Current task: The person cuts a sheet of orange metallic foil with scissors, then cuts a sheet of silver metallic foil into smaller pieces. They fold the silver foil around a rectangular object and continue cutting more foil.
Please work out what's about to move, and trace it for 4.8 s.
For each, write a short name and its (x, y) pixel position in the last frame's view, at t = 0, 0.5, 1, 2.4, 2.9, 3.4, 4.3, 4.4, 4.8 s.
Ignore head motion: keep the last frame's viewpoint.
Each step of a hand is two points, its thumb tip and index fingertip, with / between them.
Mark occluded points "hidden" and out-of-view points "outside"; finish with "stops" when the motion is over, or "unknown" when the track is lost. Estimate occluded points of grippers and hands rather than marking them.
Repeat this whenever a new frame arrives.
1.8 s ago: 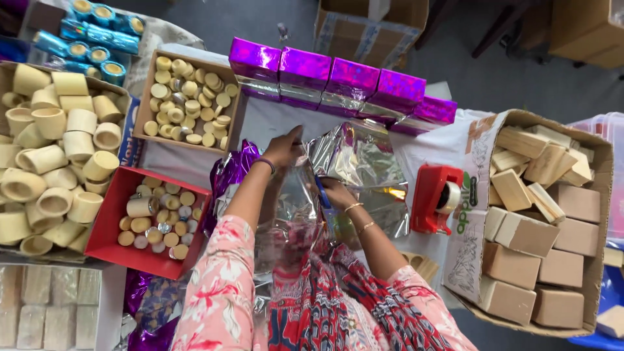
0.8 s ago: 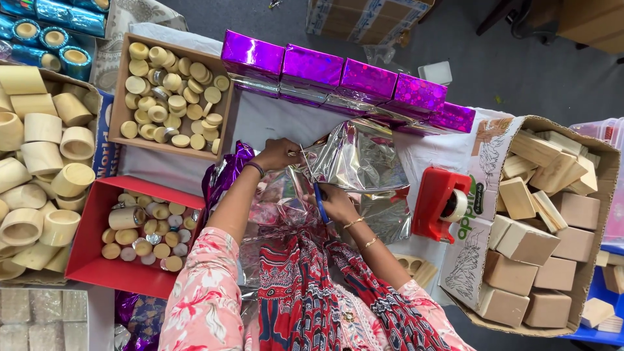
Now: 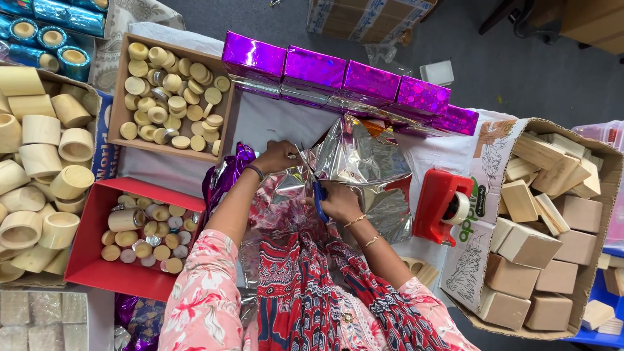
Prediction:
blue-handled scissors: (315, 183) (314, 184) (312, 181) (309, 179) (309, 176) (367, 209) (372, 218) stops
smaller silver-and-orange foil piece: (283, 200) (283, 202) (283, 203) (281, 203) (281, 202) (287, 208) (282, 208) (286, 216) (295, 209)
left hand: (302, 164)/(300, 163) (304, 166)/(300, 166) (305, 167)/(298, 167) (304, 170)/(299, 168) (304, 167)/(302, 164) (304, 168)/(302, 163) (245, 218)/(218, 207) (254, 229)/(235, 210) (259, 230)/(261, 230)
right hand: (302, 203)/(321, 192) (300, 201)/(322, 192) (299, 196)/(317, 188) (293, 195)/(316, 187) (297, 188)/(316, 181) (362, 218)/(362, 198) (311, 212)/(311, 208) (313, 217)/(312, 214) (330, 205)/(329, 206)

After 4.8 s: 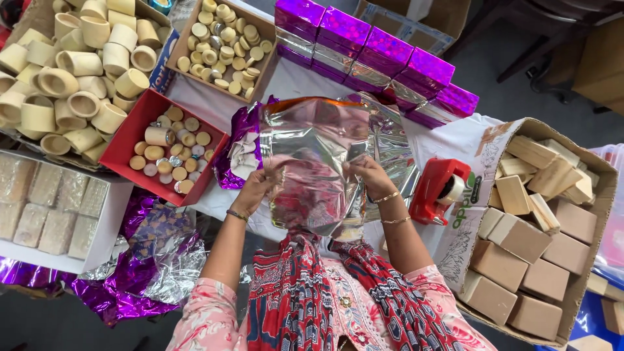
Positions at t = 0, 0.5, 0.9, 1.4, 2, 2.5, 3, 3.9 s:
smaller silver-and-orange foil piece: (314, 164) (305, 160) (312, 167) (320, 159) (318, 196) (322, 171) (323, 181) (321, 189)
crinkled silver foil scrap: (178, 273) (178, 273) (178, 273) (178, 273) (178, 273) (178, 273) (178, 273) (194, 279)
left hand: (278, 177)/(280, 177) (280, 164)/(283, 161) (293, 159)/(292, 162) (293, 168)/(291, 156) (312, 168)/(314, 164) (280, 172)/(303, 165) (279, 203)/(265, 187) (169, 271)/(138, 263)
right hand: (345, 165)/(344, 169) (350, 166)/(364, 140) (360, 162)/(370, 147) (384, 155)/(381, 149) (339, 202)/(337, 198) (343, 174)/(343, 175) (345, 182)/(340, 181) (340, 192)/(340, 192)

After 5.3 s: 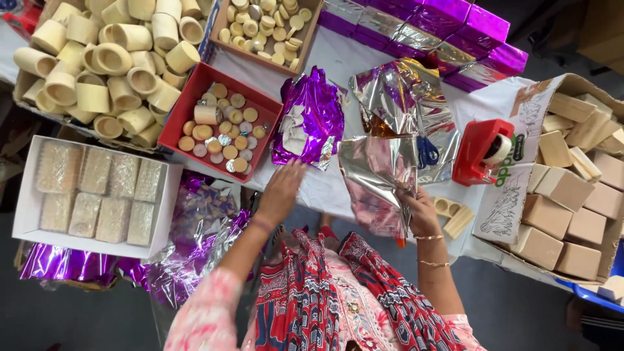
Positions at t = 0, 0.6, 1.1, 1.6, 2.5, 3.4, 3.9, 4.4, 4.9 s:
blue-handled scissors: (424, 144) (424, 144) (424, 144) (424, 144) (463, 162) (478, 221) (500, 217) stops
large silver-and-orange foil sheet: (405, 112) (405, 112) (405, 112) (405, 112) (426, 119) (401, 130) (406, 126) (401, 128) (395, 135)
smaller silver-and-orange foil piece: (380, 183) (354, 188) (310, 166) (337, 111) stops
crumpled purple foil with white scraps: (308, 119) (309, 93) (305, 122) (317, 131) (308, 132) stops
left hand: (290, 182)/(303, 163) (294, 127)/(302, 120) (297, 156)/(304, 143) (346, 154)/(340, 133) (386, 125)/(370, 105) (356, 138)/(355, 135) (358, 125)/(352, 128) (354, 128)/(352, 134) (352, 133)/(351, 131)
right hand: (401, 192)/(400, 184) (372, 190)/(369, 181) (314, 149)/(306, 147) (409, 177)/(412, 171) (447, 161)/(455, 154) (473, 210)/(487, 205) (438, 149)/(447, 139) (429, 145)/(435, 140) (417, 143)/(420, 147)

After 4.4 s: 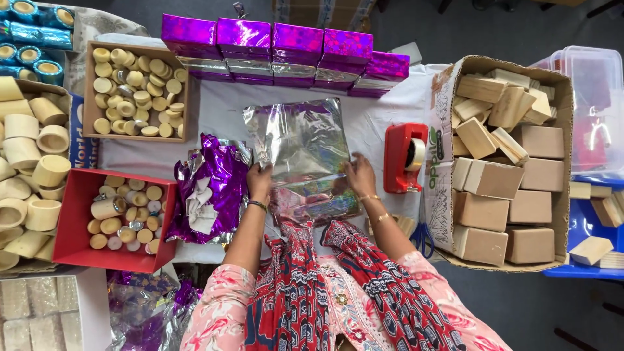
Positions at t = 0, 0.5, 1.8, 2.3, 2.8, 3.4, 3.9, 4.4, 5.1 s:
large silver-and-orange foil sheet: (304, 159) (305, 164) (309, 149) (305, 158) (309, 157) (307, 167) (318, 172) (311, 166) (306, 168)
left hand: (270, 162)/(271, 168) (271, 167)/(270, 165) (269, 176)/(261, 163) (269, 185)/(262, 180) (272, 180)/(272, 168) (265, 164)/(265, 162) (307, 137)/(304, 123) (266, 159)/(286, 153) (285, 166)/(277, 170)
right hand: (346, 163)/(352, 155) (340, 159)/(345, 162) (356, 165)/(360, 159) (351, 171)/(357, 166) (351, 174)/(351, 161) (356, 175)/(354, 170) (325, 183)/(326, 182) (332, 165)/(330, 167) (328, 169)/(333, 172)

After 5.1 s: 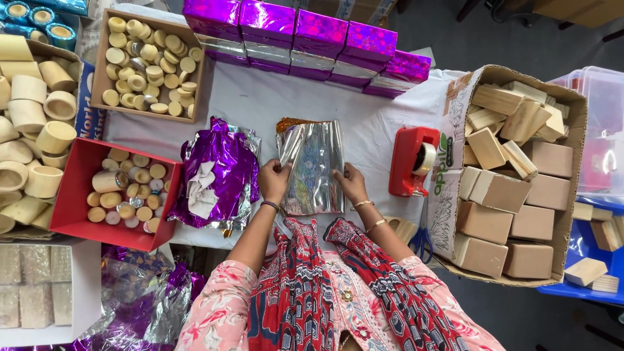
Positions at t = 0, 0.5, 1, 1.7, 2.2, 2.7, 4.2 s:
large silver-and-orange foil sheet: (311, 168) (311, 166) (349, 155) (303, 173) (307, 170) (313, 172) (313, 165)
left hand: (290, 164)/(282, 167) (294, 159)/(288, 164) (379, 162)/(384, 161) (253, 173)/(252, 173) (258, 168)/(257, 173) (259, 163)/(258, 169) (260, 161)/(250, 154)
right hand: (334, 171)/(338, 174) (331, 175)/(340, 171) (381, 162)/(366, 160) (352, 175)/(354, 172) (365, 162)/(364, 166) (371, 165)/(368, 164) (369, 163)/(380, 152)

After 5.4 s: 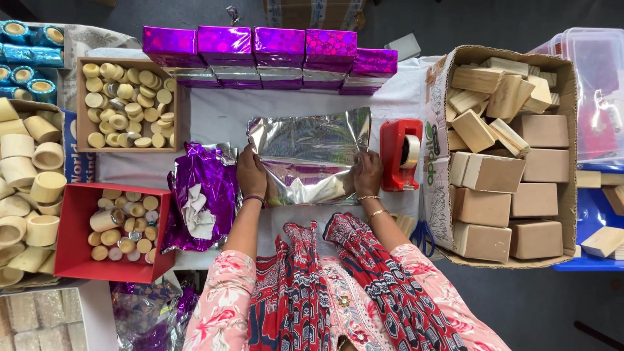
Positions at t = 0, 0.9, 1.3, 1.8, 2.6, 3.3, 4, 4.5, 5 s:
blue-handled scissors: (423, 228) (423, 228) (423, 228) (423, 228) (423, 228) (422, 229) (408, 254) (328, 248) (323, 244)
left hand: (255, 155)/(251, 143) (316, 211)/(312, 180) (316, 206)/(310, 181) (318, 207)/(315, 179) (317, 208)/(315, 179) (319, 206)/(315, 176) (318, 206)/(315, 175) (301, 215)/(304, 192) (300, 214)/(299, 201)
right hand: (361, 162)/(359, 153) (351, 153)/(355, 139) (305, 139)/(302, 120) (326, 178)/(320, 164) (363, 197)/(368, 181) (418, 249)/(423, 235) (402, 264)/(417, 256) (323, 259)/(323, 257) (321, 252)/(319, 257)

